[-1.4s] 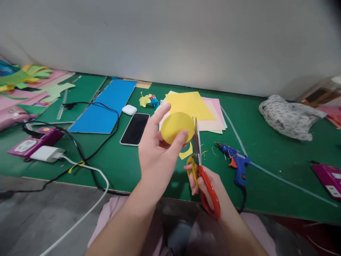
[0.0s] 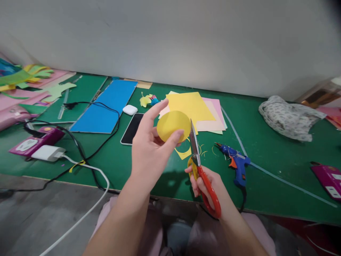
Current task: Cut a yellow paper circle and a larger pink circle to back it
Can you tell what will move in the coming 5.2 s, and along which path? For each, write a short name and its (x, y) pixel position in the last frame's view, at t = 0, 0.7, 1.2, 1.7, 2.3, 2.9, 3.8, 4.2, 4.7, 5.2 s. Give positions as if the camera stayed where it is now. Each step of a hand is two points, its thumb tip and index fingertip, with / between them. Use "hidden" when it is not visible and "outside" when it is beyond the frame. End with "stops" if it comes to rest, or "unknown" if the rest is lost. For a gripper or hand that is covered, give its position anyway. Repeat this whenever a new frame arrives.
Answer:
left hand: (182, 132)/(168, 103) (183, 132)/(167, 101) (180, 130)/(163, 100) (179, 130)/(161, 100) (179, 128)/(160, 99) (181, 130)/(166, 102) (181, 130)/(165, 102) (178, 129)/(162, 101) (177, 128)/(160, 101) (175, 128)/(156, 98)

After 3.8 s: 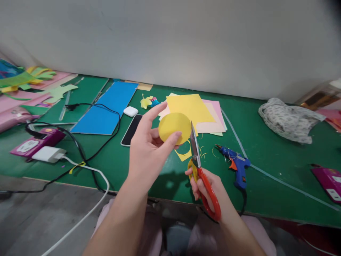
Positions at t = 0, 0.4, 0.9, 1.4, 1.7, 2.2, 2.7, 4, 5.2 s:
left hand: (182, 132)/(166, 104) (179, 131)/(163, 104) (178, 130)/(161, 103) (176, 130)/(158, 101) (179, 131)/(161, 104) (181, 132)/(166, 105) (180, 131)/(163, 104) (178, 130)/(161, 103) (175, 132)/(159, 102)

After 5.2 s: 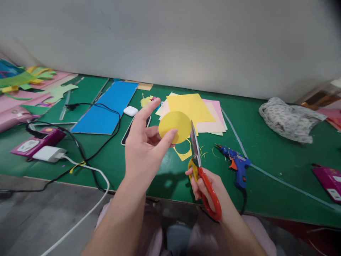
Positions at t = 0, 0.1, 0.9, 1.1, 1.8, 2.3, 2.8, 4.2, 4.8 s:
left hand: (175, 131)/(159, 101) (175, 131)/(159, 101) (174, 129)/(155, 99) stops

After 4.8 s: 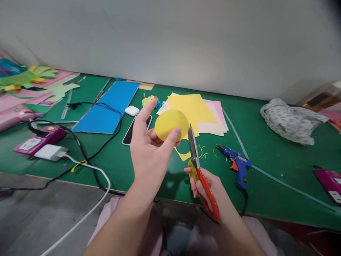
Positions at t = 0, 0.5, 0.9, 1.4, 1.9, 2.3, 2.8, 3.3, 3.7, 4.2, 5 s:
yellow paper circle: (172, 126) (178, 129) (175, 127) (179, 130) (178, 130) (177, 130) (177, 129) (176, 129) stops
left hand: (180, 131)/(157, 101) (185, 133)/(164, 103) (182, 132)/(161, 102) (186, 134)/(168, 105) (186, 132)/(166, 105) (186, 132)/(165, 104) (186, 132)/(164, 104) (185, 132)/(163, 103) (184, 131)/(162, 103) (183, 130)/(160, 102) (181, 129)/(158, 102)

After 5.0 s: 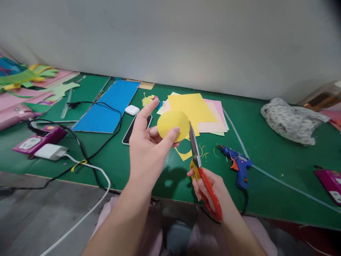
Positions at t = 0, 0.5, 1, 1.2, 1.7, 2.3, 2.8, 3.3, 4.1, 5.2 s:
left hand: (181, 128)/(158, 100) (181, 129)/(159, 101) (184, 132)/(164, 102) (183, 134)/(166, 103) (183, 132)/(164, 102) (182, 131)/(163, 102) (181, 130)/(160, 100) (180, 129)/(157, 100) (183, 131)/(164, 101) (177, 129)/(159, 100)

